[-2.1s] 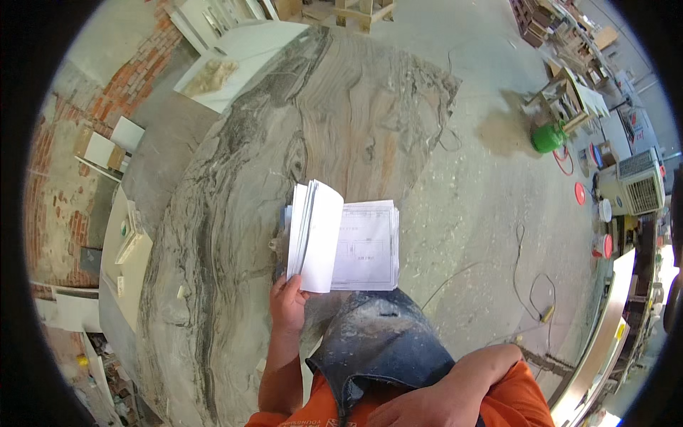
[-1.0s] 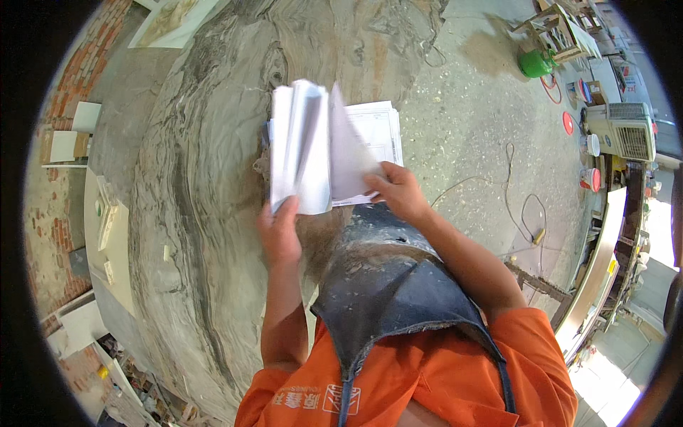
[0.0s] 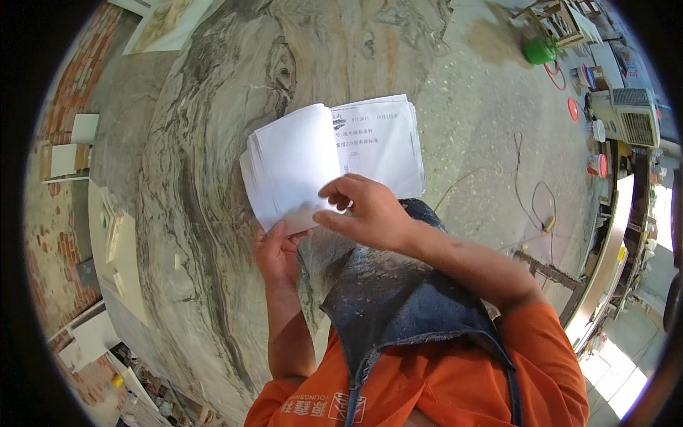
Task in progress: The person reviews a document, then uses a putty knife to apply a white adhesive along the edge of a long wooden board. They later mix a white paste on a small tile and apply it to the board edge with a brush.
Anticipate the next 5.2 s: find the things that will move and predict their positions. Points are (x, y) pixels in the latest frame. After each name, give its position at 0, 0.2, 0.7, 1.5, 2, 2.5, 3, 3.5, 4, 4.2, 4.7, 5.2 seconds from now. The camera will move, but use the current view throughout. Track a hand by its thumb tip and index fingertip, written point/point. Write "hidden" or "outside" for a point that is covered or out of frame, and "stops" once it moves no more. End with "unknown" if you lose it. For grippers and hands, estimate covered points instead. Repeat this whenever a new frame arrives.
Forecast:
stack of white printed papers: (333, 158) (329, 160) (333, 159) (330, 161) (314, 165) (311, 169) (308, 167) (317, 168) (323, 163) (320, 162) (306, 167) (312, 162)
left hand: (279, 222)/(280, 205) (292, 220)/(293, 201) (295, 213)/(298, 195) (268, 215)/(271, 201) (225, 241)/(221, 221) (209, 248)/(218, 223) (215, 247)/(214, 224) (235, 235)/(236, 220) (255, 233)/(257, 220) (255, 240)/(256, 222) (210, 247)/(209, 234) (221, 208)/(201, 201)
right hand: (322, 221)/(328, 202) (316, 211)/(324, 193) (322, 211)/(325, 197) (419, 189)/(415, 192) (254, 244)/(259, 222) (249, 248)/(253, 228) (251, 242)/(252, 230) (406, 183)/(406, 189) (306, 228)/(309, 206) (283, 242)/(285, 218) (260, 253)/(257, 236) (422, 170)/(430, 161)

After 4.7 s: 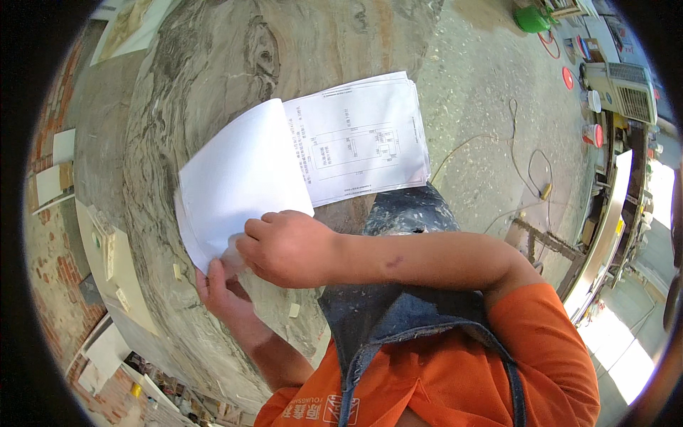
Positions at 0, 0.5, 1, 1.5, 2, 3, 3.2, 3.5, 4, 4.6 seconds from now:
stack of white printed papers: (301, 160) (306, 151) (311, 166) (305, 141) (293, 121) (275, 164) (275, 164) (275, 164) hidden hidden
left hand: (209, 261)/(205, 244) (213, 213)/(191, 209) (290, 184)/(269, 157) (163, 234)/(186, 177) (236, 159)/(240, 134) (225, 184)/(211, 177) (289, 191)/(269, 179) (419, 203)/(409, 183) (468, 194)/(465, 178) (535, 192)/(534, 186)
right hand: (264, 264)/(258, 247) (425, 152)/(433, 141) (411, 192)/(397, 173) (417, 203)/(395, 172) (398, 221)/(383, 205) (462, 220)/(461, 213) (468, 221)/(466, 214) (477, 230)/(474, 223) (473, 248)/(467, 244) (459, 246)/(454, 245)

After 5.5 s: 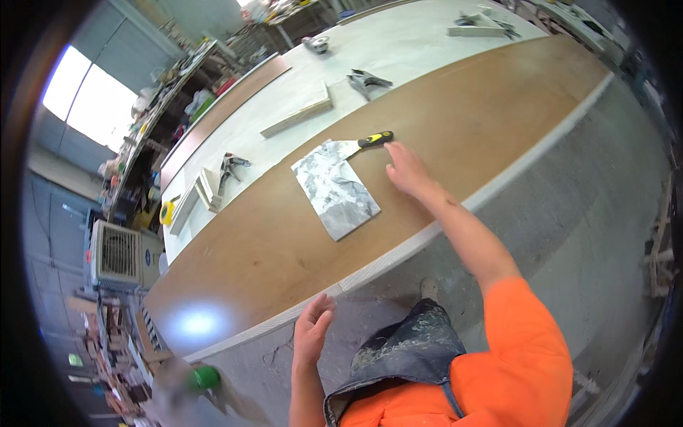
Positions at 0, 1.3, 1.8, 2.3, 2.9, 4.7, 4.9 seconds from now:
putty knife with black and yellow handle: (363, 143) (377, 191) (479, 243) (568, 246) (579, 209) (551, 156) (544, 161)
gray and white mottled tile: (335, 190) (327, 190) (393, 169) (532, 213) (531, 177) (465, 167) (463, 167)
left hand: (329, 312)/(324, 295) (311, 214)/(318, 191) (376, 228)/(376, 186) (493, 250)/(505, 213) (505, 196)/(504, 168) (440, 186)/(427, 173) (437, 185)/(424, 173)
right hand: (390, 162)/(386, 150) (387, 217)/(384, 212) (483, 255)/(468, 244) (564, 254)/(551, 241) (569, 233)/(569, 213) (545, 165)/(541, 161) (536, 169)/(535, 167)

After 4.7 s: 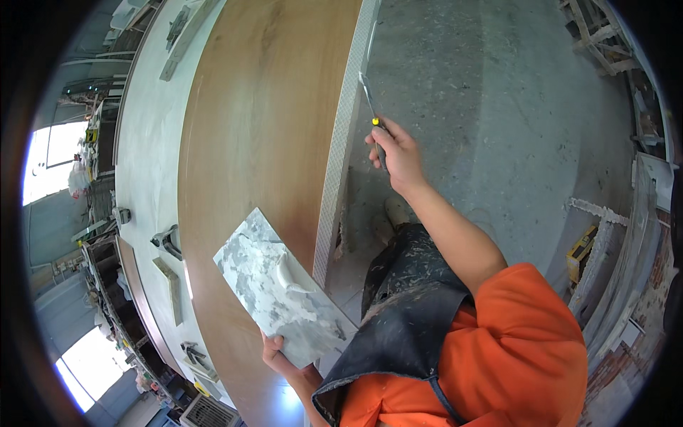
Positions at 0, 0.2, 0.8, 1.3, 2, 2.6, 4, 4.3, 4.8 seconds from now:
putty knife with black and yellow handle: (375, 118) (370, 132) (381, 165) (300, 364) (385, 146) (373, 129) (343, 232) (350, 224) (298, 345)
gray and white mottled tile: (283, 290) (282, 289) (278, 304) (261, 351) (261, 332) (262, 325) (262, 334) (262, 333) (262, 339)
left hand: (281, 339)/(269, 304) (279, 339)/(268, 305) (277, 356)/(264, 320) (262, 385)/(251, 351) (260, 373)/(251, 341) (258, 367)/(250, 337) (262, 376)/(251, 346) (260, 372)/(249, 343) (262, 373)/(253, 340)
right hand: (377, 130)/(372, 119) (370, 146)/(370, 132) (383, 188)/(387, 168) (328, 374)/(307, 364) (392, 162)/(382, 148) (379, 144)/(376, 132) (343, 250)/(348, 229) (352, 243)/(359, 223) (325, 355)/(305, 345)

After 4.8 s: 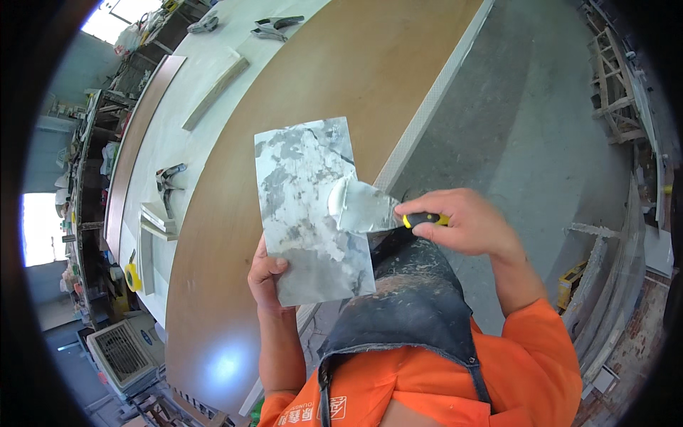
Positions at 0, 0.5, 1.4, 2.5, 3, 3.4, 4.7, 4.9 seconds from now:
putty knife with black and yellow handle: (388, 213) (481, 157) (439, 141) (401, 169) (422, 244) (378, 368) outside outside
gray and white mottled tile: (313, 211) (298, 210) (289, 226) (279, 237) (282, 198) (288, 240) (490, 374) (477, 419)
left hand: (282, 264)/(287, 217) (272, 267)/(272, 226) (266, 278)/(261, 241) (253, 282)/(253, 247) (237, 229)/(250, 210) (229, 246)/(264, 229) (467, 408)/(479, 379) outside/(483, 405)
right hand: (422, 235)/(401, 213) (484, 174)/(474, 163) (438, 155)/(440, 147) (397, 184)/(402, 173) (410, 265)/(420, 249) (360, 381)/(379, 366) outside/(483, 426) outside

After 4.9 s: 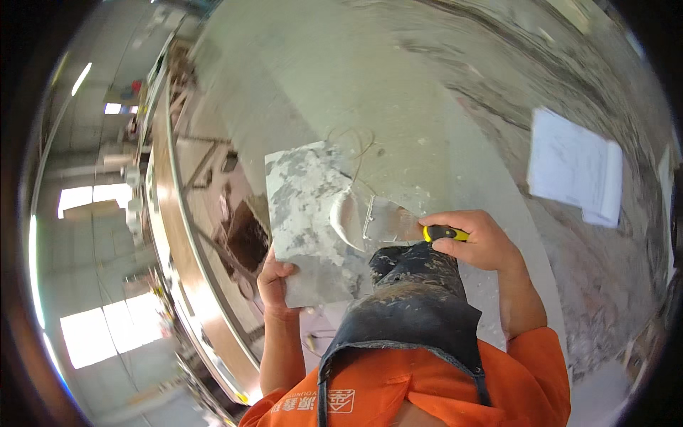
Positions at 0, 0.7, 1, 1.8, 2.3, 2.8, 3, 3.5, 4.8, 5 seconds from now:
putty knife with black and yellow handle: (414, 227) (429, 164) (355, 151) (314, 163) (325, 174) (338, 171) (334, 231) (355, 270) (349, 177) (353, 177)
gray and white mottled tile: (318, 226) (355, 217) (323, 286) (326, 309) (324, 308) (325, 312) (323, 311) (323, 314) (330, 320) (326, 321)
left hand: (312, 254)/(314, 214) (370, 263)/(345, 238) (352, 315)/(328, 304) (334, 336)/(327, 332) (332, 337)/(324, 331) (335, 342)/(326, 332) (338, 343)/(326, 330) (340, 344)/(325, 329) (339, 349)/(327, 334) (334, 349)/(322, 333)
right hand: (459, 223)/(445, 202) (449, 158)/(428, 158) (368, 147)/(360, 151) (317, 166)/(316, 165) (331, 181)/(330, 174) (341, 180)/(340, 173) (343, 219)/(328, 219) (368, 255)/(357, 260) (355, 181)/(351, 180) (360, 180)/(355, 179)

